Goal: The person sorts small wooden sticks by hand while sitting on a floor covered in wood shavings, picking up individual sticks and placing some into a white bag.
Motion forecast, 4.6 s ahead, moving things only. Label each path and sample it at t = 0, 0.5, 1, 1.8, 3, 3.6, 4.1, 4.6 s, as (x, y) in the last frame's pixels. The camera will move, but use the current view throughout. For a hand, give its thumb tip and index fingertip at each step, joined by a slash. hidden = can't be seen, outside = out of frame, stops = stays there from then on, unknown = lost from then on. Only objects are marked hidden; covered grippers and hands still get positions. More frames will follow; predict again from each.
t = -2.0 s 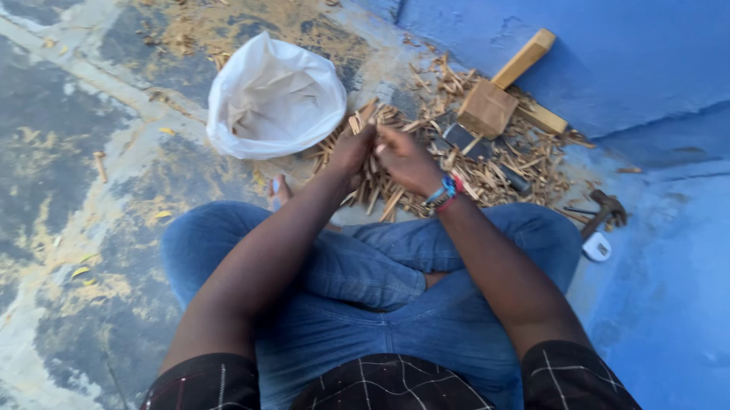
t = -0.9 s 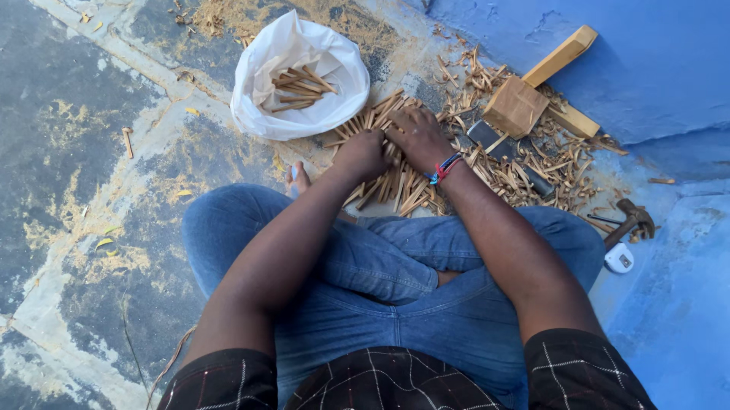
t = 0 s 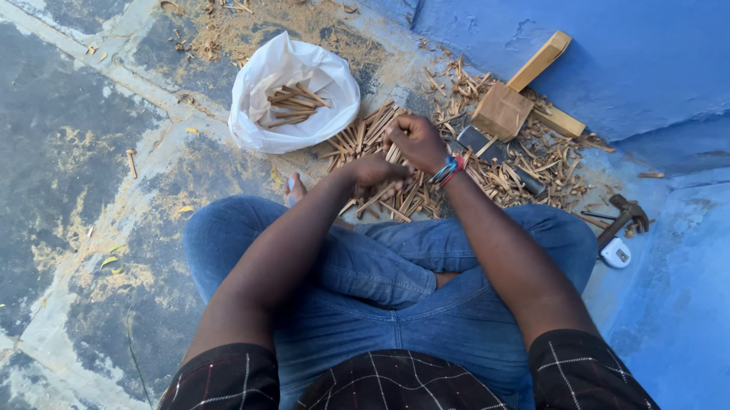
bunch of wooden sticks: (394, 157) (359, 109) (408, 157) (388, 161) (376, 124) (376, 130) (374, 126) (380, 127)
left hand: (410, 172)/(407, 181) (384, 108)/(387, 112) (414, 153)/(414, 137) (407, 151)/(410, 140) (390, 129)/(391, 126) (393, 132)/(393, 132) (390, 130)/(388, 128) (393, 131)/(395, 135)
right hand: (387, 129)/(391, 141) (422, 125)/(388, 136) (428, 123)/(400, 125) (379, 189)/(371, 113) (425, 116)/(419, 115) (401, 121)/(404, 129) (444, 105)/(431, 118) (407, 117)/(404, 125)

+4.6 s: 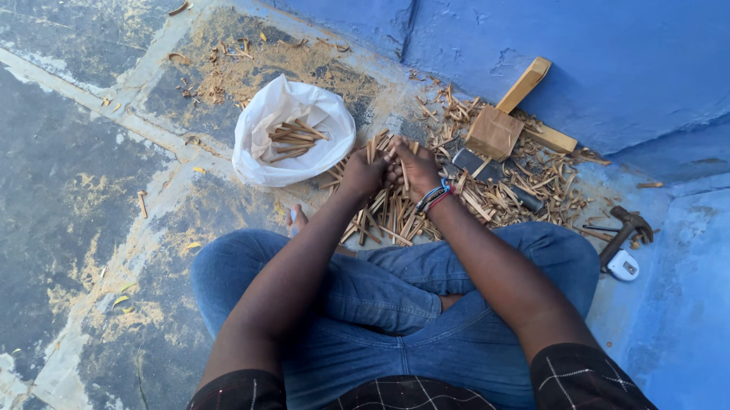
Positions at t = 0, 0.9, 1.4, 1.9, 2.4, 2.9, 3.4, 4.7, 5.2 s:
bunch of wooden sticks: (374, 153) (373, 152) (364, 149) (377, 152) (374, 152) (378, 153) (361, 150) (305, 145) (305, 145)
left hand: (387, 156)/(389, 159) (383, 158)/(388, 159) (379, 151)/(379, 154) (380, 156)/(379, 155) (378, 149)/(385, 151) (374, 151)/(382, 150) (350, 117)/(357, 123) (389, 168)/(378, 150) (388, 179)/(376, 158)
right hand: (399, 142)/(398, 150) (406, 139)/(405, 145) (414, 133)/(410, 144) (390, 147)/(390, 151) (403, 143)/(403, 149) (398, 142)/(399, 150) (359, 143)/(363, 142) (418, 151)/(421, 141) (408, 144)/(405, 135)

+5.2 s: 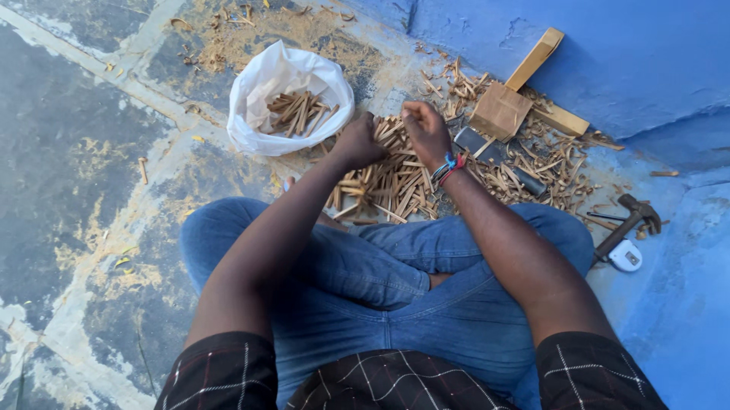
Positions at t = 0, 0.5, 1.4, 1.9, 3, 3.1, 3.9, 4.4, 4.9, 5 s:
thick bunch of wooden sticks: (386, 134) (384, 136) (367, 117) (373, 116) (372, 134) (373, 130) (377, 127) (378, 121) (376, 132) (368, 128)
handful of thin wooden sticks: hidden hidden hidden hidden hidden hidden hidden hidden (407, 133) (422, 129)
left hand: (384, 152)/(372, 130) (403, 154)/(404, 145) (385, 116)/(377, 103) (390, 124)/(375, 113) (385, 119)/(391, 125) (384, 120)/(389, 120) (386, 119)/(383, 114) (383, 131)/(381, 118) (388, 134)/(372, 120) (381, 134)/(373, 119)
right hand: (404, 115)/(403, 106) (399, 114)/(390, 105) (408, 129)/(373, 138) (399, 120)/(383, 124) (371, 174)/(381, 92) (368, 170)/(374, 102) (379, 120)/(380, 104) (386, 122)/(389, 125) (412, 127)/(407, 121) (427, 115)/(430, 116)

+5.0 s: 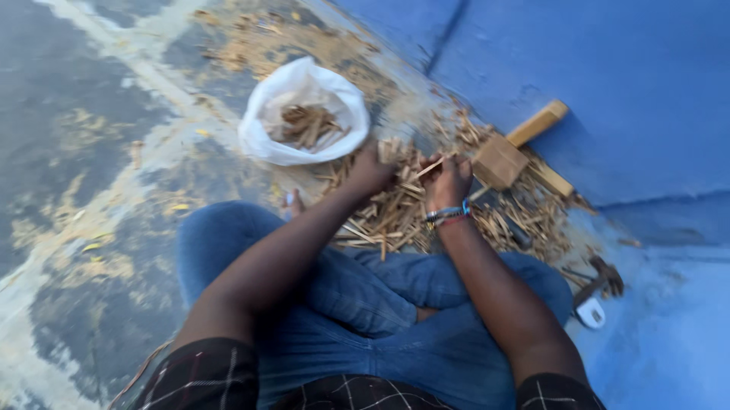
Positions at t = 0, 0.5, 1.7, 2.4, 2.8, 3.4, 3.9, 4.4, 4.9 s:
thick bunch of wooden sticks: (384, 156) (387, 154) (383, 159) (384, 163) (388, 164) (383, 163) (389, 165) (391, 161) (368, 151)
handful of thin wooden sticks: (436, 166) (441, 168) (435, 175) (421, 166) (429, 168) (438, 172) (431, 170) (424, 168) (414, 169)
left hand: (397, 165)/(390, 149) (402, 163)/(399, 154) (404, 160)/(403, 168) (405, 165)/(404, 168) (408, 167)/(403, 169) (400, 161)/(396, 165) (408, 174)/(398, 169) (403, 162)/(404, 159) (376, 148)/(366, 140)
right hand: (442, 154)/(445, 156) (442, 157)/(440, 159) (437, 147)/(432, 156) (431, 151)/(432, 154) (419, 155)/(421, 160) (442, 145)/(437, 155) (415, 162)/(414, 163) (414, 161)/(413, 164) (400, 162)/(399, 163)

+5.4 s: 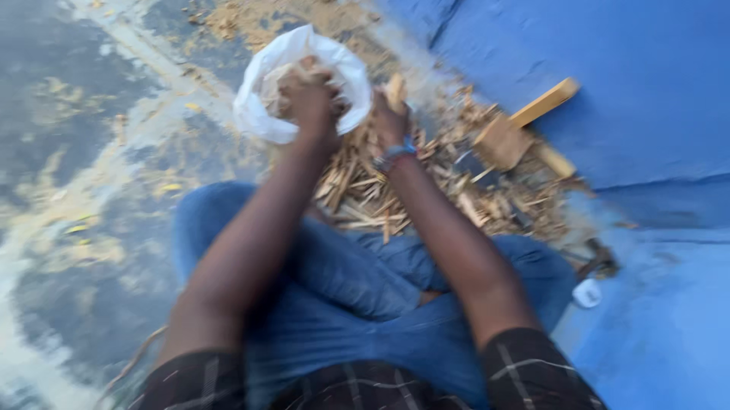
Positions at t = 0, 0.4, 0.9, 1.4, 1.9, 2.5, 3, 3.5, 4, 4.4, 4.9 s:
handful of thin wooden sticks: (395, 91) (342, 101) hidden hidden hidden hidden hidden hidden hidden hidden hidden
slim bunch of wooden sticks: hidden hidden (411, 132) (413, 141) (383, 128) (388, 148) (392, 136) (389, 143) (389, 135) (407, 144) (389, 137)
left hand: (320, 81)/(313, 69) (344, 95)/(349, 81) (418, 137)/(421, 122) (411, 140)/(418, 126) (393, 129)/(395, 120) (384, 130)/(389, 118) (397, 130)/(396, 112) (389, 125)/(403, 134) (390, 122)/(398, 132) (413, 145)/(408, 155) (399, 141)/(392, 139)
right hand: (371, 83)/(367, 89) (378, 97)/(378, 90) (420, 135)/(418, 137) (432, 133)/(427, 135) (430, 142)/(429, 147) (431, 169)/(423, 162) (429, 154)/(430, 145) (426, 148)/(426, 141) (426, 165)/(421, 159) (425, 150)/(422, 147) (415, 172)/(411, 165)

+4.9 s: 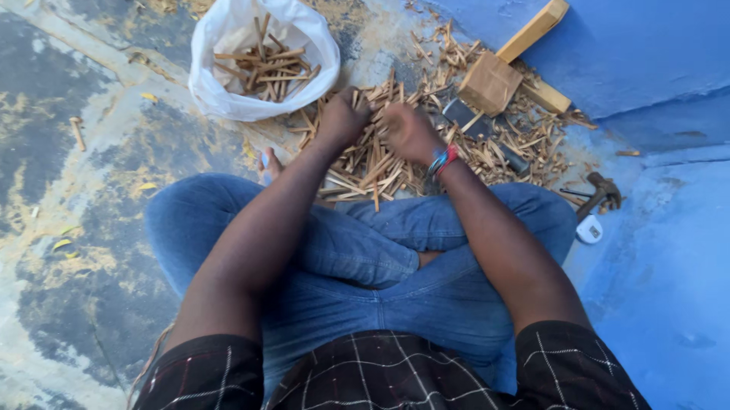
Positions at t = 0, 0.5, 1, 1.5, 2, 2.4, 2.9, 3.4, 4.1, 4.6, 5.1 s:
slim bunch of wooden sticks: (358, 102) (368, 113) (368, 114) (354, 95) (349, 91) (346, 83) (375, 104) (351, 89) (373, 99) (333, 86) (241, 50)
left hand: (369, 106)/(362, 105) (367, 128)/(379, 115) (367, 128)/(374, 125) (362, 103)/(359, 93) (360, 95)/(354, 86) (362, 87)/(357, 89) (389, 107)/(381, 107) (361, 79)/(362, 91) (380, 100)/(387, 112) (325, 66)/(340, 70) (269, 36)/(257, 31)
right hand: (390, 137)/(384, 130) (384, 170)/(368, 165) (388, 164)/(386, 160) (394, 163)/(394, 156) (385, 156)/(380, 145) (409, 102)/(406, 98) (414, 91)/(409, 91) (370, 155)/(366, 146) (379, 125)/(370, 109) (390, 97)/(377, 80) (465, 55)/(455, 40)

